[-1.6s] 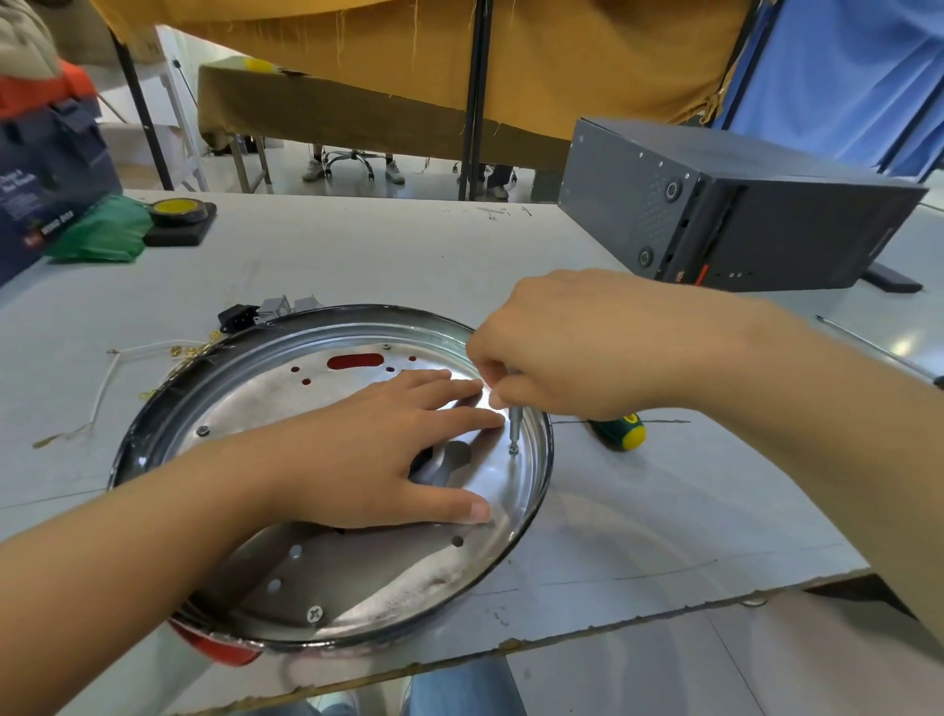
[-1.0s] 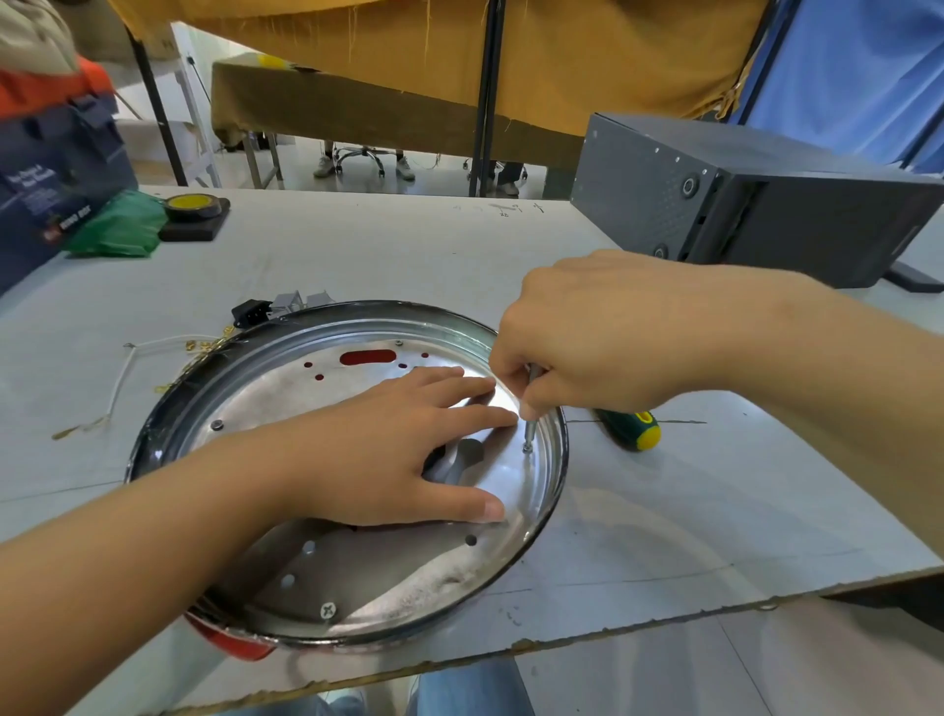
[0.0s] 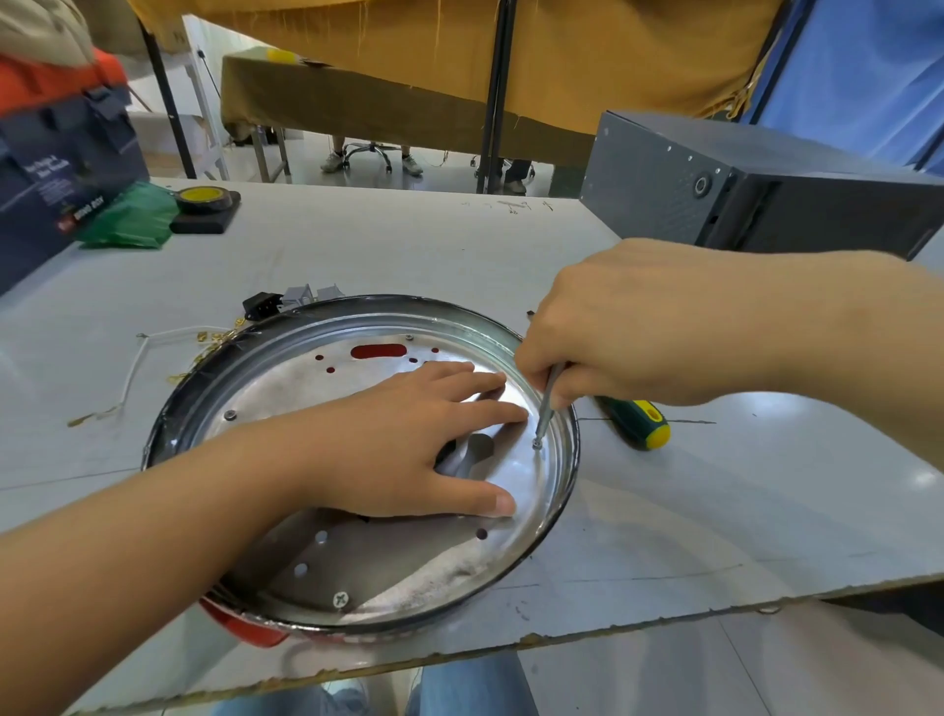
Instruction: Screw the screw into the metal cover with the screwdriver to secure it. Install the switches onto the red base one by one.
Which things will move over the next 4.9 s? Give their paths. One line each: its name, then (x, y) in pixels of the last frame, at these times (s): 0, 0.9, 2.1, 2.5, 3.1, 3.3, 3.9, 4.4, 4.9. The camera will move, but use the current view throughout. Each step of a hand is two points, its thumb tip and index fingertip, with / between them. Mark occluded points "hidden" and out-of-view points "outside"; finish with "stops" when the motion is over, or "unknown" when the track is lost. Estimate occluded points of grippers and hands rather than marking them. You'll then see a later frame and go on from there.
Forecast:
round red base with metal cover: (361, 469) (363, 468) (365, 462) (374, 472) (368, 494) (357, 481) (350, 357) (406, 416) (437, 429)
slim silver screwdriver: (549, 399) (549, 398) (565, 377) (594, 327) (657, 402) (670, 400) (590, 331) stops
left hand: (518, 504)/(544, 408) (517, 501)/(544, 406) (514, 494)/(540, 398) (513, 443)/(493, 428) (512, 590)/(486, 563) (507, 485)/(477, 475) (88, 236)/(149, 272) (229, 414)/(275, 375) (301, 385)/(318, 381)
right hand: (525, 386)/(546, 392) (537, 383)/(547, 395) (547, 360)/(555, 380) (617, 339)/(592, 357) (597, 398)/(578, 377) (602, 390)/(587, 357) (508, 334)/(518, 310) (540, 343)/(520, 337) (553, 347)/(531, 326)

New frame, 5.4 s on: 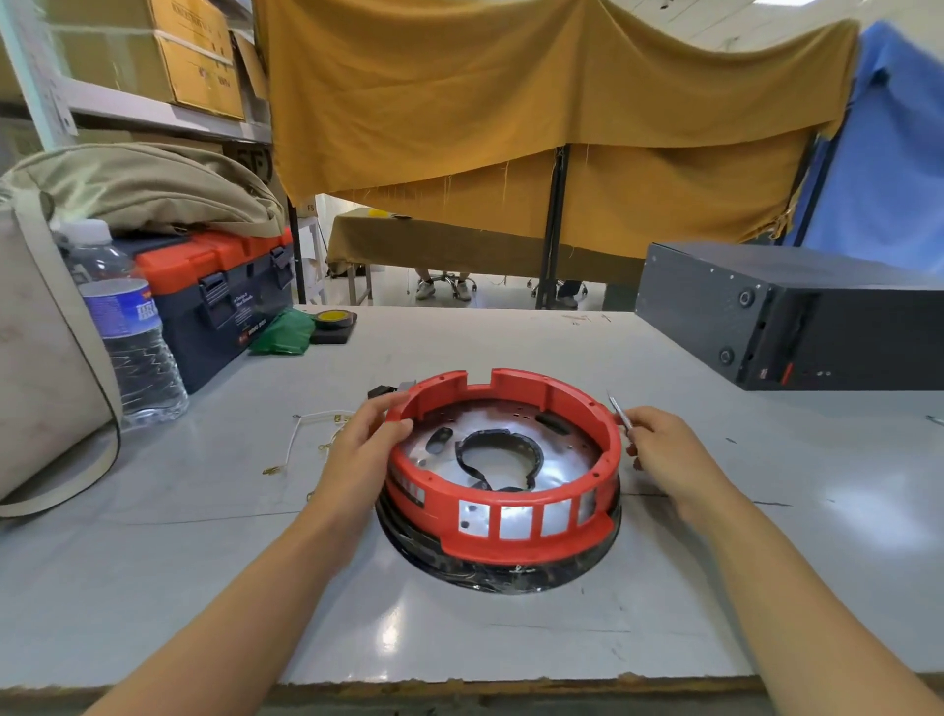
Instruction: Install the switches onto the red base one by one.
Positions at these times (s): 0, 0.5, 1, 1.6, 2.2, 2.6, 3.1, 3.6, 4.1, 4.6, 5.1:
round red base with metal cover: (500, 477) (499, 477) (521, 475) (543, 475) (541, 473) (533, 463) (512, 433) (517, 432) stops
gray rocker switch: hidden hidden hidden (412, 405) (392, 392) (413, 364) (454, 408) (493, 478) (501, 480) stops
left hand: (405, 425)/(421, 396) (404, 420)/(423, 391) (430, 406)/(415, 372) (400, 400)/(419, 388) (409, 394)/(399, 369) (423, 380)/(421, 346) (455, 416)/(463, 390) (497, 491)/(499, 452) (500, 490)/(506, 461) (499, 496)/(500, 475) (511, 488)/(506, 465)
right hand: (636, 433)/(606, 427) (629, 452)/(617, 465) (591, 410)/(592, 382) (601, 397)/(589, 374) (599, 394)/(590, 371) (590, 387)/(584, 367) (507, 379)/(499, 385) (506, 489)/(506, 464) (502, 491)/(507, 463) (509, 488)/(509, 464) (503, 486)/(515, 467)

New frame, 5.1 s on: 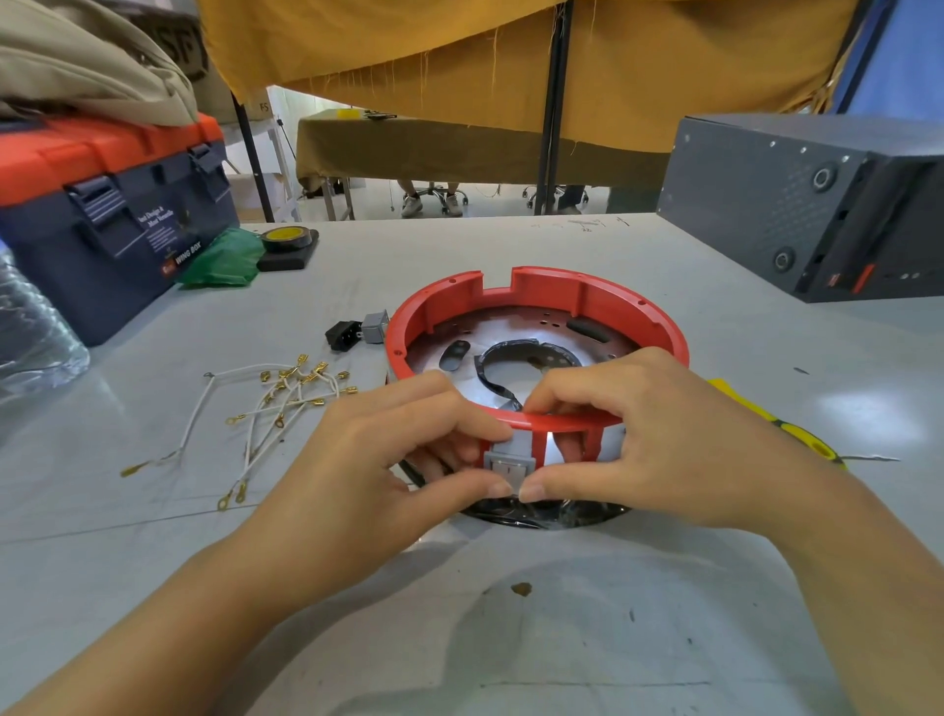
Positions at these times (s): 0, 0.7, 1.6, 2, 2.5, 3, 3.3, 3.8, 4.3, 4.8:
round red base with metal cover: (537, 396) (536, 397) (535, 397) (535, 398) (537, 398) (539, 400) (538, 398) (538, 398) (550, 377) (547, 372)
gray rocker switch: (509, 471) (509, 461) (508, 460) (509, 459) (509, 456) (510, 453) (512, 451) (511, 449) (492, 422) (492, 422)
left hand: (521, 483)/(512, 445) (502, 452)/(518, 403) (501, 428)/(511, 408) (499, 425)/(509, 408) (501, 420)/(511, 407) (495, 462)/(512, 398) (497, 464)/(510, 400) (499, 451)/(504, 399) (405, 363)/(420, 318) (397, 356)/(416, 310)
right hand: (510, 488)/(525, 444) (515, 462)/(516, 446) (524, 444)/(529, 453) (515, 437)/(523, 451) (515, 437)/(527, 454) (512, 497)/(573, 464) (511, 487)/(567, 461) (510, 470)/(526, 438) (542, 444)/(563, 407) (567, 410)/(569, 405)

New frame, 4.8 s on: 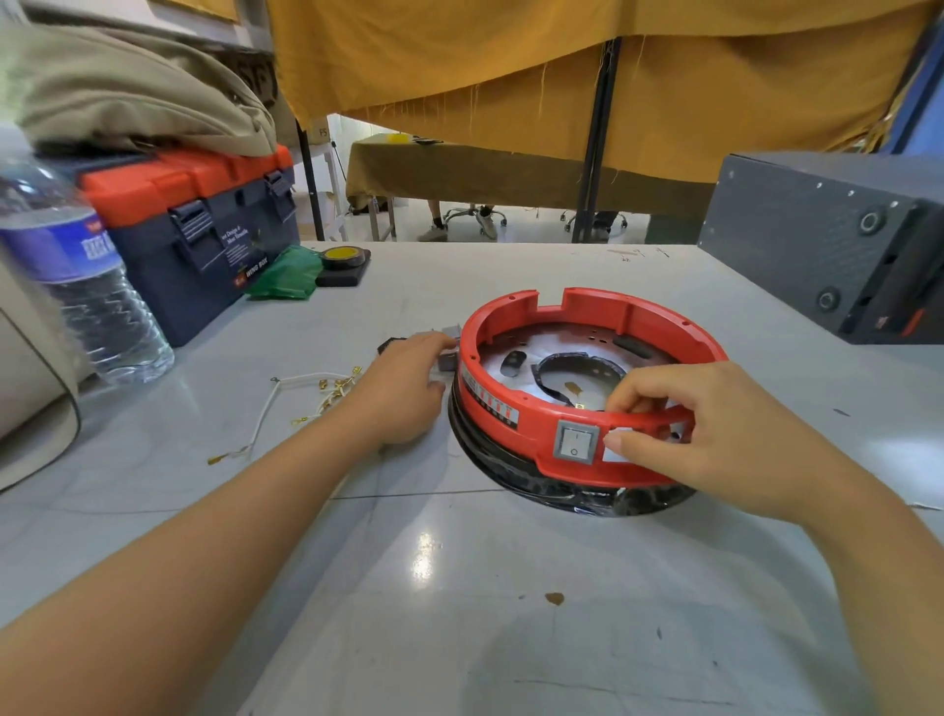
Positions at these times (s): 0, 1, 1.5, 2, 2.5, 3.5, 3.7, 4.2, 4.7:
round red base with metal cover: (587, 399) (581, 400) (561, 399) (567, 403) stops
gray rocker switch: (447, 359) (425, 351) (469, 385) (600, 469) (584, 468) (584, 458) stops
left hand: (443, 373)/(463, 331) (437, 363)/(432, 318) (488, 415)/(481, 361) (613, 500)/(612, 437) (588, 484)/(585, 434) (584, 454)/(566, 404) (572, 435)/(561, 406) (573, 429)/(558, 411) (573, 428)/(558, 414)
right hand: (604, 435)/(606, 431) (592, 435)/(578, 424) (586, 429)/(568, 412) (602, 404)/(580, 420) (596, 439)/(579, 424) (588, 456)/(579, 429) (595, 457)/(582, 427) (596, 447)/(589, 429) (586, 444)/(590, 429)

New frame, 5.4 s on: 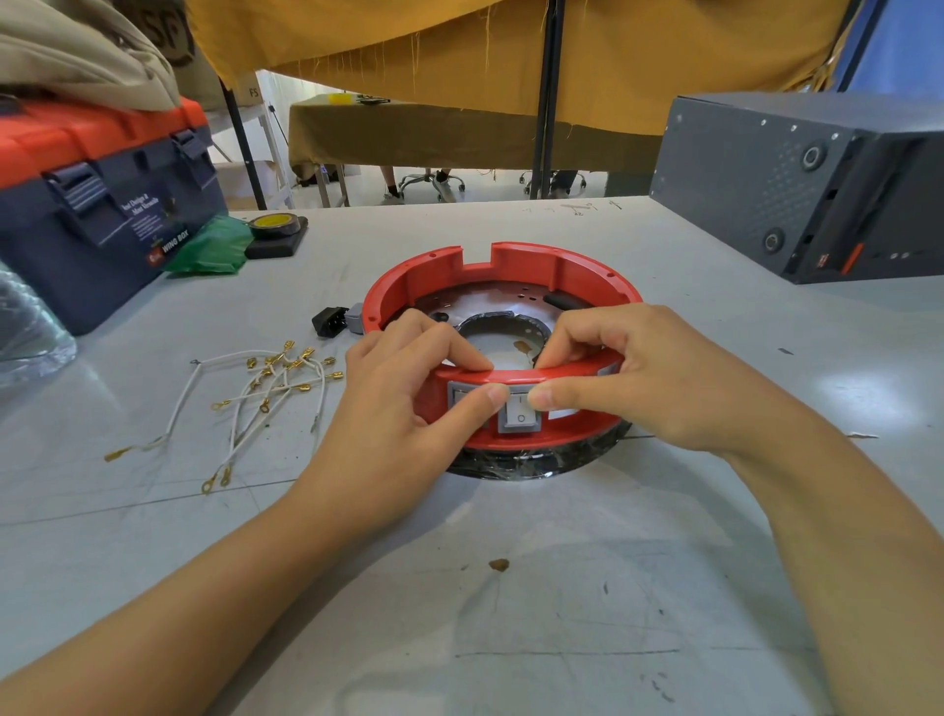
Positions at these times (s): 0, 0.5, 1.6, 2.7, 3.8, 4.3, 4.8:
round red base with metal cover: (503, 360) (504, 361) (505, 360) (527, 343) (497, 347) (492, 337) (489, 338)
gray rocker switch: (519, 409) (519, 405) (520, 405) (458, 374) stops
gray rocker switch: hidden hidden hidden hidden (405, 311) (511, 398) (506, 393)
left hand: (505, 379)/(494, 373) (505, 415)/(491, 368) (503, 410)/(493, 367) (387, 321)/(419, 291) (421, 335)/(415, 270) (524, 426)/(524, 359) (510, 400)/(501, 364)
right hand: (519, 392)/(532, 386) (525, 428)/(528, 387) (519, 423)/(531, 391) (557, 341)/(571, 379) (544, 359)/(526, 358) (529, 349)/(519, 349) (529, 348)/(509, 343)

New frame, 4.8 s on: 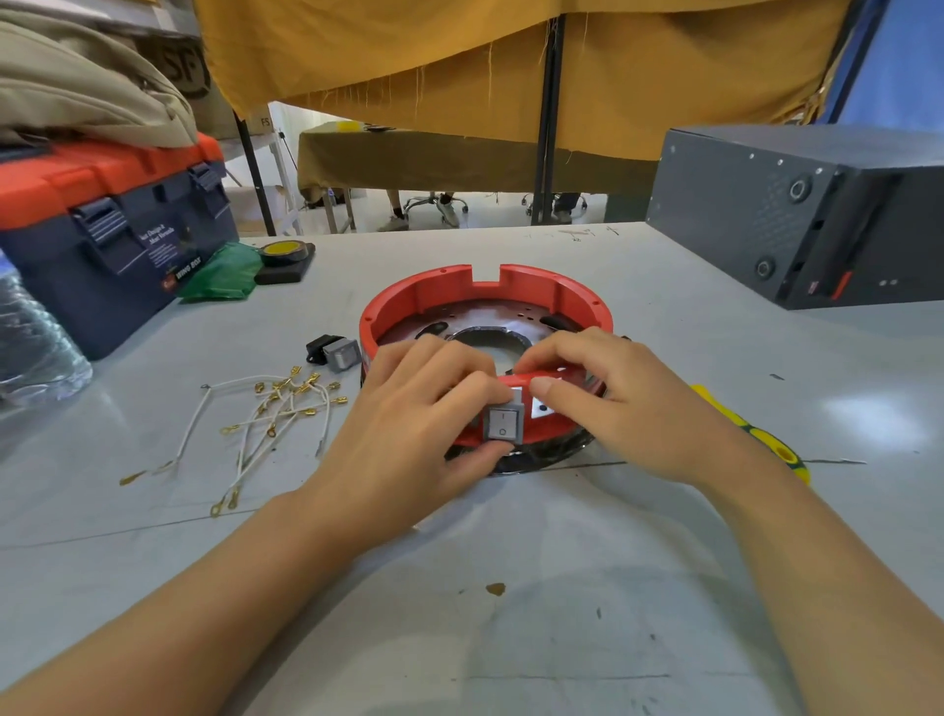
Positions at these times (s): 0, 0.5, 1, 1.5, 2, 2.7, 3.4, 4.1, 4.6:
gray rocker switch: (342, 354) (342, 354) (342, 354) (342, 354) (342, 354) (342, 354) (342, 354) (342, 356) (340, 376)
left hand: (506, 427)/(498, 393) (498, 403)/(486, 368) (491, 398)/(486, 371) (491, 397)/(492, 375) (491, 393)/(492, 375) (494, 425)/(486, 373) (482, 399)/(483, 376) (346, 370)/(356, 331) (340, 372)/(353, 350)
right hand: (524, 377)/(505, 372) (510, 403)/(507, 371) (507, 395)/(504, 382) (505, 394)/(506, 381) (505, 391)/(508, 383) (506, 423)/(512, 379) (511, 402)/(511, 380) (534, 352)/(525, 361) (570, 374)/(539, 361)

